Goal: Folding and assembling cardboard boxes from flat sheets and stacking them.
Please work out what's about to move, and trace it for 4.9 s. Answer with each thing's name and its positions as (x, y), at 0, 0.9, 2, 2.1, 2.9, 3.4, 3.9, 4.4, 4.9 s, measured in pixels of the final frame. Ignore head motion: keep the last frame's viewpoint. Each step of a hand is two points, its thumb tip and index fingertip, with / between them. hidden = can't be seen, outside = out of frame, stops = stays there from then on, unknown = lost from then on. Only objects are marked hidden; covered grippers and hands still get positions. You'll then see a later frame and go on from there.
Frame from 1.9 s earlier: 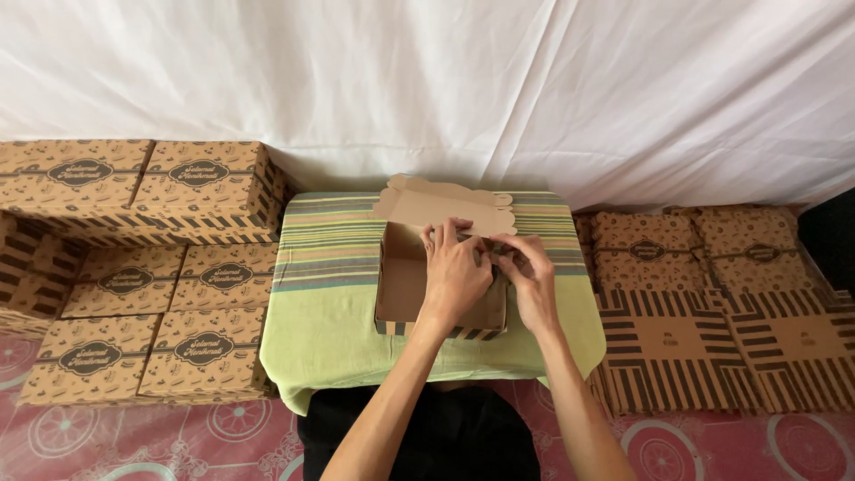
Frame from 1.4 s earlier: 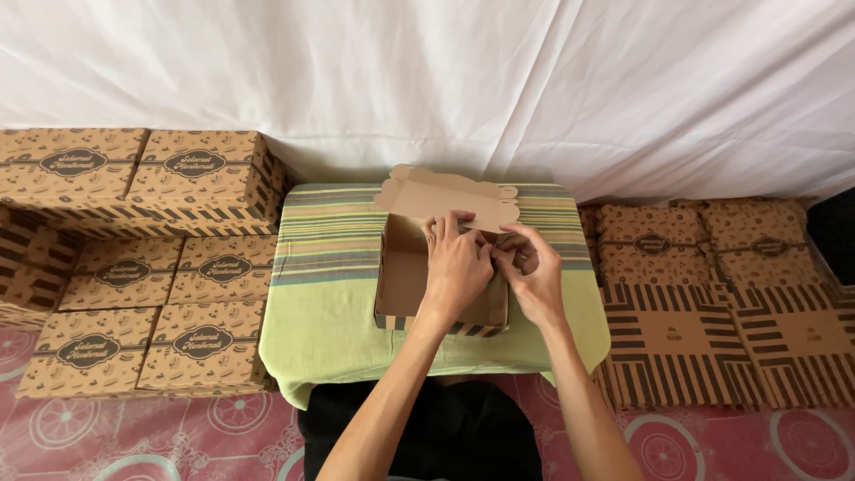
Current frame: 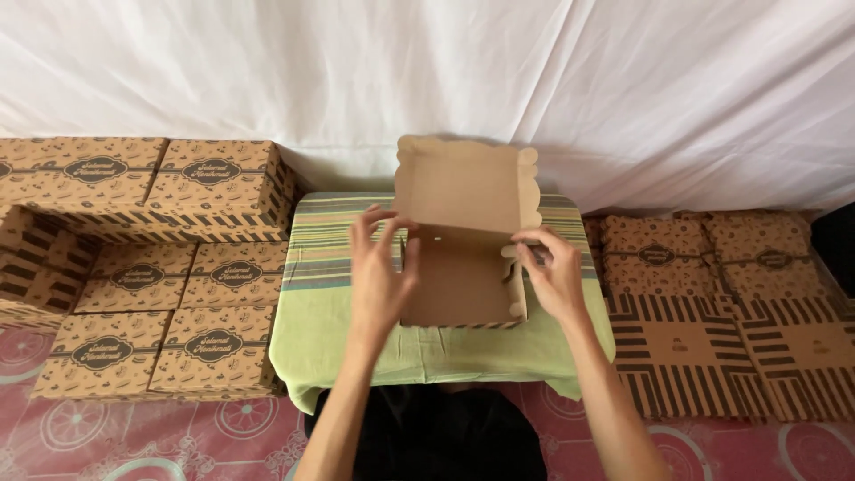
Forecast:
brown printed cardboard box with striped sides: (464, 247) (456, 243) (448, 243) (448, 243) (443, 244) (441, 245) (441, 243) (446, 243) (419, 239)
left hand: (416, 244)/(416, 230) (385, 259)/(387, 235) (393, 256)/(391, 243) (394, 255)/(391, 241) (399, 258)/(390, 237) (405, 266)/(392, 247) (394, 267)/(390, 250) (379, 251)/(396, 245) (360, 265)/(358, 260)
right hand: (518, 246)/(509, 240) (420, 253)/(400, 234) (408, 267)/(391, 244) (407, 268)/(391, 244) (419, 255)/(402, 240) (400, 249)/(397, 256) (405, 249)/(407, 260) (394, 253)/(394, 264) (474, 300)/(438, 280)

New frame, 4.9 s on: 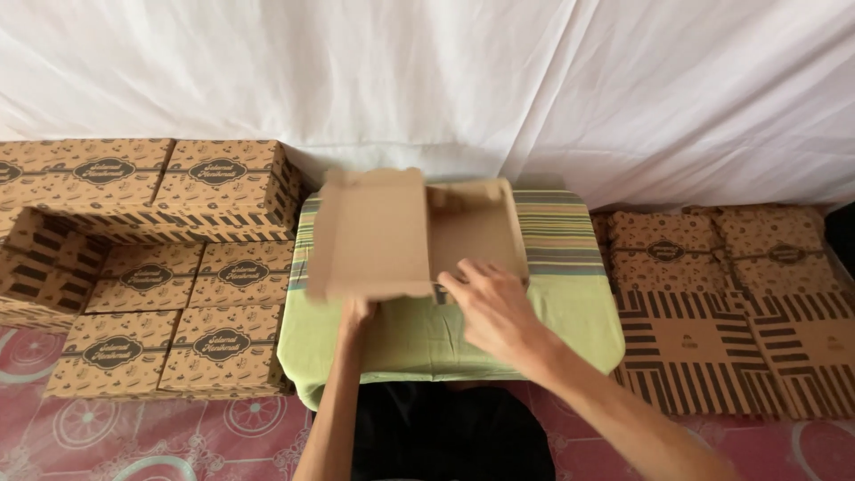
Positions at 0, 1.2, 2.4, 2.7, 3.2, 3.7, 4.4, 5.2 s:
brown printed cardboard box with striped sides: (427, 240) (467, 250) (466, 256) (462, 256) (466, 254) (464, 253) (463, 254) (467, 247)
left hand: (368, 265)/(366, 260) (421, 276)/(415, 248) (507, 331)/(501, 290) (497, 331)/(494, 290) (499, 328)/(493, 288) (468, 361)/(475, 310) (396, 349)/(420, 320) (406, 310)/(414, 290)
right hand: (482, 302)/(447, 281) (547, 316)/(531, 288) (513, 341)/(512, 303) (495, 323)/(507, 286) (499, 323)/(504, 288) (501, 337)/(503, 299) (502, 332)/(510, 290) (416, 331)/(410, 308)

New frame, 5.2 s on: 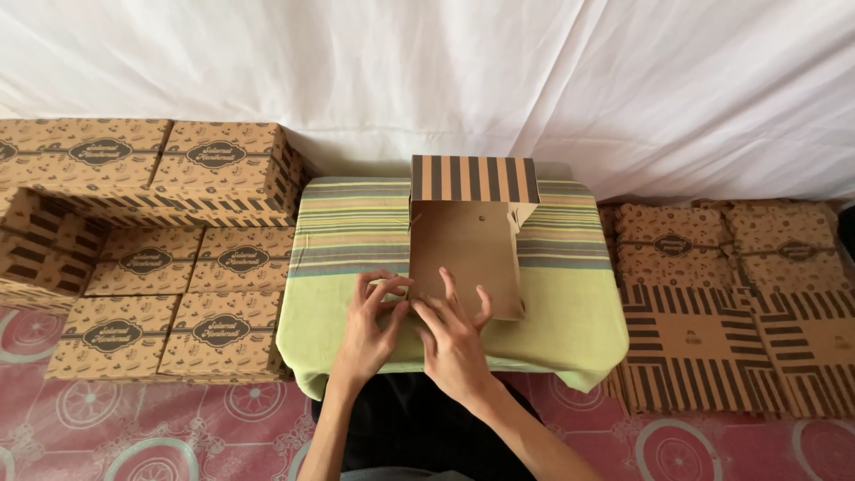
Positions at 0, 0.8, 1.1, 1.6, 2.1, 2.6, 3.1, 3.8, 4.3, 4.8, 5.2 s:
left hand: (405, 303)/(413, 283) (401, 303)/(411, 269) (400, 299)/(403, 264) (408, 303)/(400, 266) (407, 302)/(398, 261) (409, 300)/(398, 261) (412, 299)/(404, 260) (410, 308)/(412, 299) (405, 306)/(413, 303) (414, 304)/(410, 308) (417, 298)/(401, 301)
right hand: (415, 324)/(409, 301) (408, 315)/(405, 291) (408, 314)/(405, 289) (410, 315)/(405, 291) (409, 315)/(411, 294) (412, 315)/(410, 305) (412, 312)/(406, 298) (419, 307)/(415, 308) (418, 306)/(417, 309) (417, 299)/(415, 306) (476, 284)/(475, 277)

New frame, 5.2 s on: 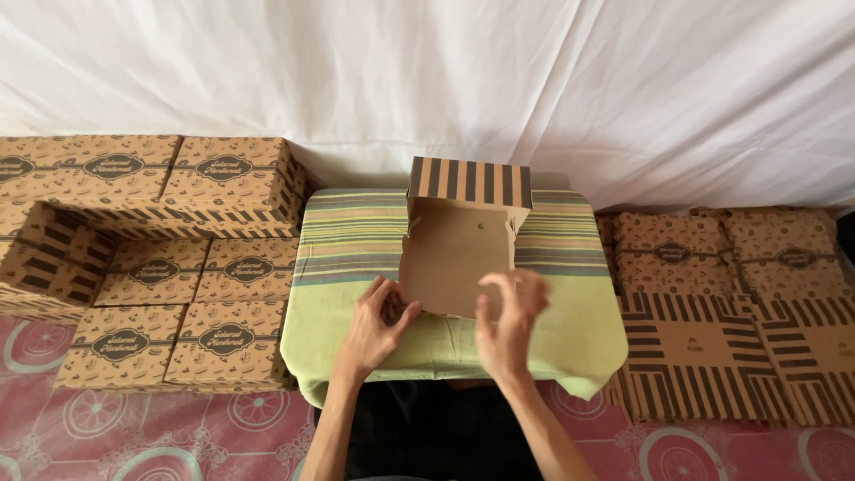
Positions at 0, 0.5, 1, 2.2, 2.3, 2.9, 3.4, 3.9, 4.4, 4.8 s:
left hand: (421, 306)/(406, 309) (501, 325)/(492, 309) (513, 326)/(502, 313) (505, 315)/(503, 307) stops
right hand: (480, 292)/(479, 285) (510, 304)/(519, 287) (519, 302)/(516, 287) (506, 318)/(506, 303) (506, 318)/(506, 303) (505, 315)/(504, 302) stops

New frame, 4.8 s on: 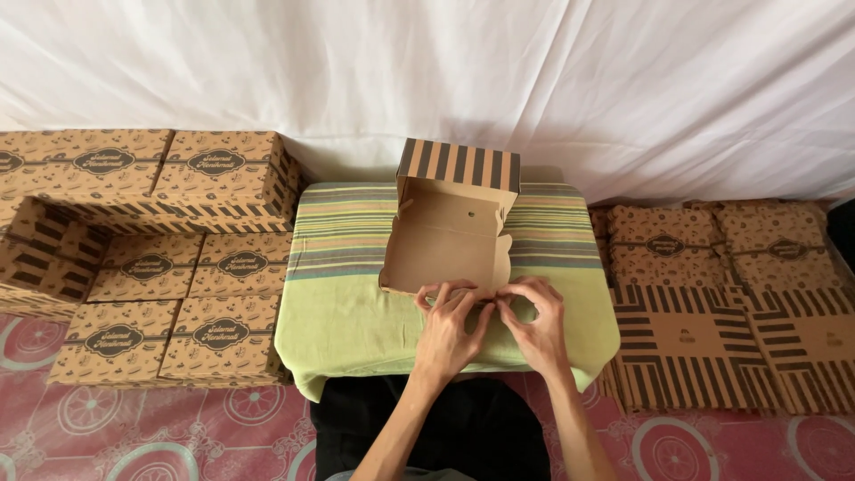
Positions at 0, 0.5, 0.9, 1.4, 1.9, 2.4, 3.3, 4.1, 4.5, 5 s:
left hand: (491, 305)/(492, 299) (494, 296)/(488, 300) (490, 296)/(489, 299) (492, 295)/(489, 302) (496, 292)/(491, 299) (497, 295)/(492, 300) (492, 292)/(488, 294) (498, 298)/(483, 297) (495, 297)/(476, 299) (420, 263)/(424, 242)

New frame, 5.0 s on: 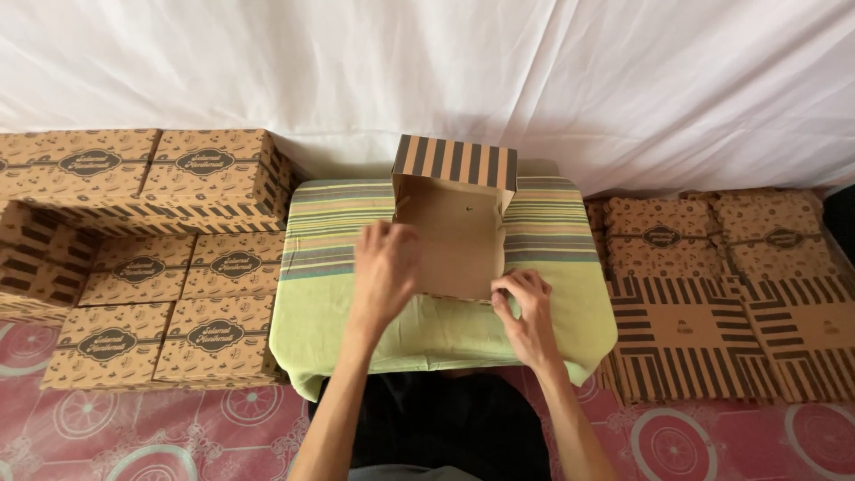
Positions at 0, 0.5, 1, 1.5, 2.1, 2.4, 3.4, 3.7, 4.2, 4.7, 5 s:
brown printed cardboard box with striped sides: (452, 220) (454, 206) (480, 228) (469, 246) (456, 247) (448, 254) (444, 242) stops
left hand: (412, 262)/(416, 241) (420, 282)/(419, 259) (359, 241)/(356, 236) (377, 248)/(366, 219) (393, 262)/(385, 223) (392, 262)/(385, 226) (396, 261)/(371, 218) (392, 265)/(388, 230) (386, 254)/(390, 240) (399, 247)/(412, 229) (472, 245)/(468, 212)
right hand: (491, 292)/(486, 297) (514, 287)/(537, 243) (524, 288)/(558, 266) (571, 209)/(556, 198) (493, 283)/(483, 192) (498, 297)/(462, 204) (502, 291)/(485, 253) (488, 282)/(485, 254) (485, 281)/(484, 259) (475, 250)/(498, 194) (481, 249)/(500, 198)

